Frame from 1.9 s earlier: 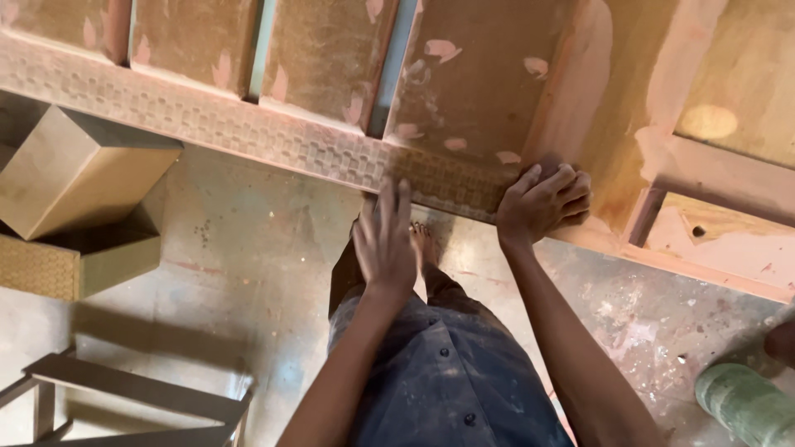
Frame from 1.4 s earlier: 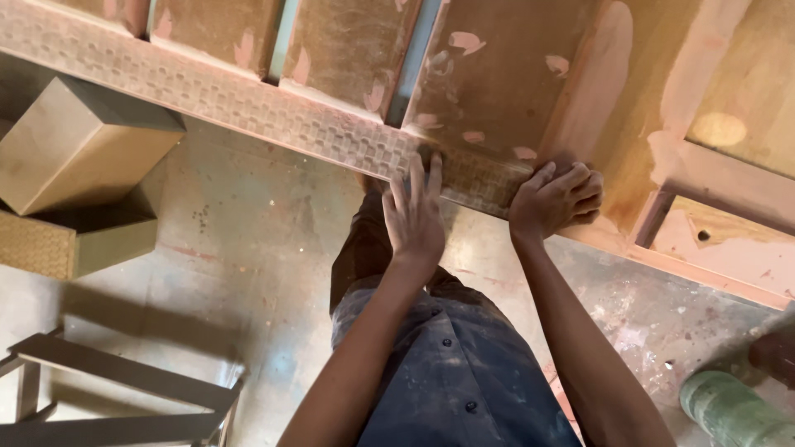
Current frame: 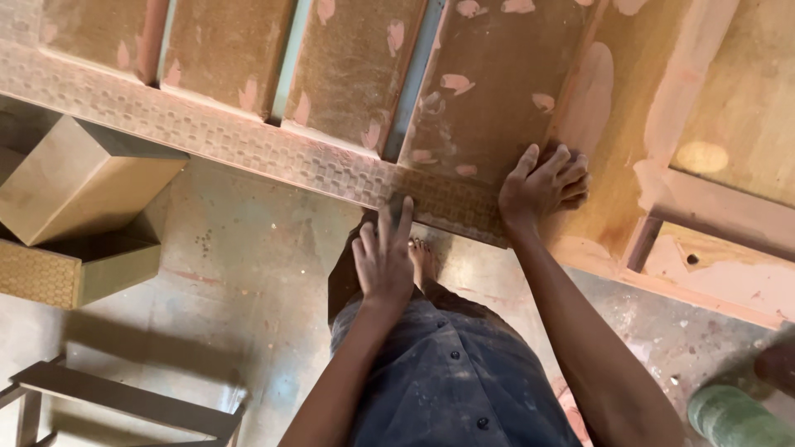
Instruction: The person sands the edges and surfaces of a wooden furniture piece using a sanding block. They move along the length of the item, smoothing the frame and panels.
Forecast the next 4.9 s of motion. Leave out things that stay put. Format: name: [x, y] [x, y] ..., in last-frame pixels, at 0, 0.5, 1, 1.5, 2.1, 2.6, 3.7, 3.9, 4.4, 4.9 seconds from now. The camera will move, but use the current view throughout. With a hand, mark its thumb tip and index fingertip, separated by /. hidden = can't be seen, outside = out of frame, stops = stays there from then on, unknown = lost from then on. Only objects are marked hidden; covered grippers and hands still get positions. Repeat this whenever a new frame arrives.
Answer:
small dark sanding block: [396, 212] [399, 192] [382, 215] [388, 200] [371, 183] [373, 218] [361, 186] [353, 195] [330, 201] [342, 187]
left hand: [412, 238]/[412, 189] [409, 239]/[405, 190] [392, 240]/[390, 192] [375, 244]/[385, 192] [369, 231]/[374, 176] [378, 242]/[378, 195] [361, 226]/[366, 178] [363, 228]/[364, 181] [346, 228]/[338, 195] [355, 207]/[348, 171]
right hand: [532, 145]/[560, 144] [532, 146]/[559, 144] [532, 145]/[557, 144] [532, 146]/[557, 145] [532, 147]/[558, 148] [533, 146]/[556, 147] [531, 144]/[556, 145] [533, 144]/[559, 144] [482, 126]/[521, 118] [480, 128]/[518, 118]

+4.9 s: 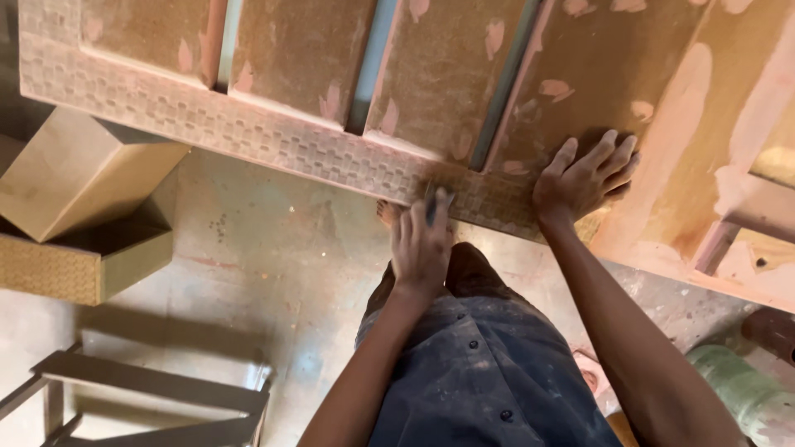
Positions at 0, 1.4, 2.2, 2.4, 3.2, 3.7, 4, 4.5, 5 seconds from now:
small dark sanding block: [432, 206] [380, 206] [402, 179] [374, 211] [317, 183] [333, 188] [331, 191] [362, 203] [292, 158]
left hand: [445, 226]/[440, 191] [405, 213]/[395, 179] [414, 225]/[405, 180] [391, 215]/[388, 174] [337, 216]/[335, 177] [345, 218]/[340, 181] [346, 217]/[339, 182] [362, 217]/[360, 177] [329, 201]/[317, 157]

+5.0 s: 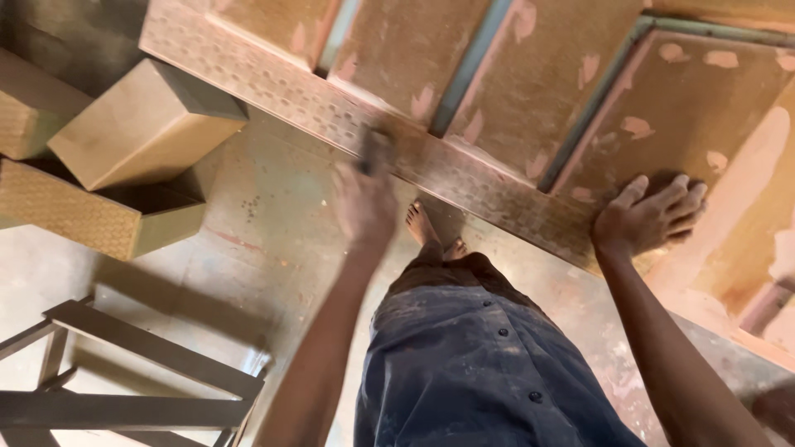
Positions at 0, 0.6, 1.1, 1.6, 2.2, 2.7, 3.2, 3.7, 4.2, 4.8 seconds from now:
small dark sanding block: [370, 149] [365, 150] [367, 149] [332, 159] [355, 146] [347, 151] [352, 146] [354, 120] [329, 141] [339, 127]
left hand: [395, 196]/[394, 152] [393, 180]/[388, 141] [375, 185]/[375, 141] [353, 183]/[351, 139] [366, 165]/[364, 127] [355, 156]/[335, 162] [363, 131]/[350, 150] [359, 128]/[346, 152] [344, 121]/[335, 130] [347, 122]/[336, 146]
right hand: [644, 179]/[688, 178] [640, 178]/[682, 177] [642, 181]/[685, 181] [645, 181]/[686, 176] [508, 120]/[561, 103] stops

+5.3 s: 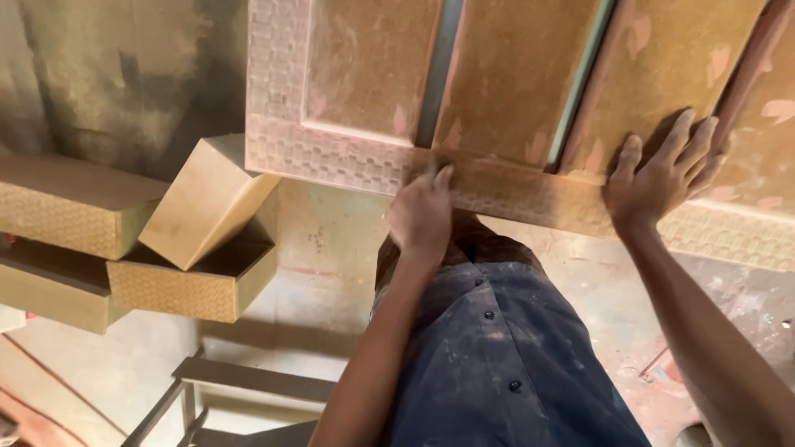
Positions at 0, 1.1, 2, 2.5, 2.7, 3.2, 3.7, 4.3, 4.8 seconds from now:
small dark sanding block: [434, 171] [429, 155] [409, 191] [421, 166] [417, 194] [404, 158] [406, 185] [405, 177] [410, 152]
left hand: [446, 182]/[434, 195] [439, 163]/[426, 187] [417, 195]/[403, 218] [436, 173]/[418, 195] [433, 172]/[399, 180] [417, 171]/[403, 199] [428, 164]/[410, 187] [423, 161]/[419, 193] [429, 147]/[419, 183]
right hand: [635, 139]/[693, 113] [567, 131]/[634, 112] [566, 136]/[632, 118] [569, 138]/[632, 114] [567, 136]/[630, 115] [565, 143]/[632, 119] [565, 138]/[629, 118] stops

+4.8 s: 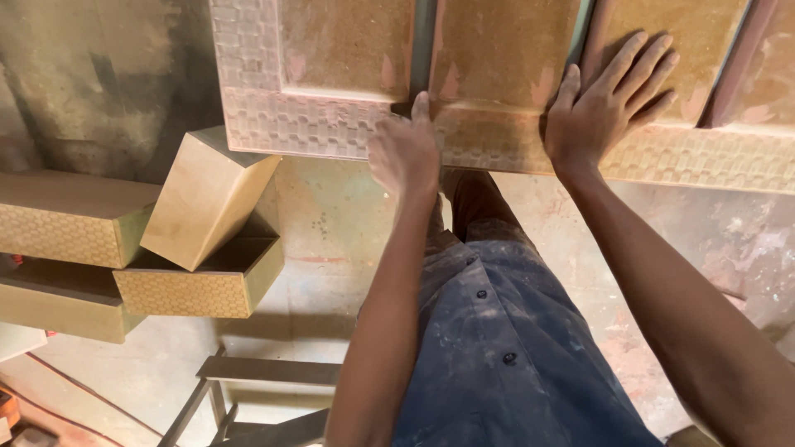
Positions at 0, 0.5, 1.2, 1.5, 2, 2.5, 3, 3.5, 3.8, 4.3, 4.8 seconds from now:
small dark sanding block: [404, 110] [387, 142] [385, 144] [376, 162] [373, 122] [373, 152] [360, 155] [353, 113] [345, 127] [340, 116] [358, 150]
left hand: [423, 102]/[417, 145] [405, 135]/[392, 171] [402, 130]/[390, 153] [391, 141]/[381, 174] [391, 133]/[382, 163] [392, 137]/[379, 157] [377, 128]/[363, 153] [368, 125]/[359, 154] [362, 126]/[351, 146] [359, 123]/[346, 154] [374, 123]/[365, 154]

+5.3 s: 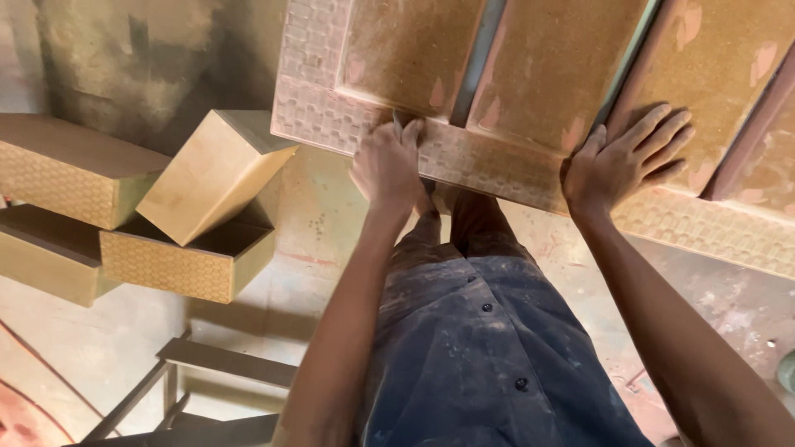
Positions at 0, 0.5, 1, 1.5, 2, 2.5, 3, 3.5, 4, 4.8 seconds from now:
small dark sanding block: [400, 123] [379, 123] [367, 136] [369, 144] [371, 130] [376, 146] [392, 110] [360, 117] [372, 109] [351, 155]
left hand: [414, 126]/[397, 151] [400, 119]/[383, 150] [384, 130]/[368, 161] [387, 136]/[374, 168] [389, 134]/[368, 172] [398, 124]/[386, 149] [402, 121]/[384, 157] [387, 115]/[372, 146] [383, 107]/[365, 134] [353, 126]/[333, 162]

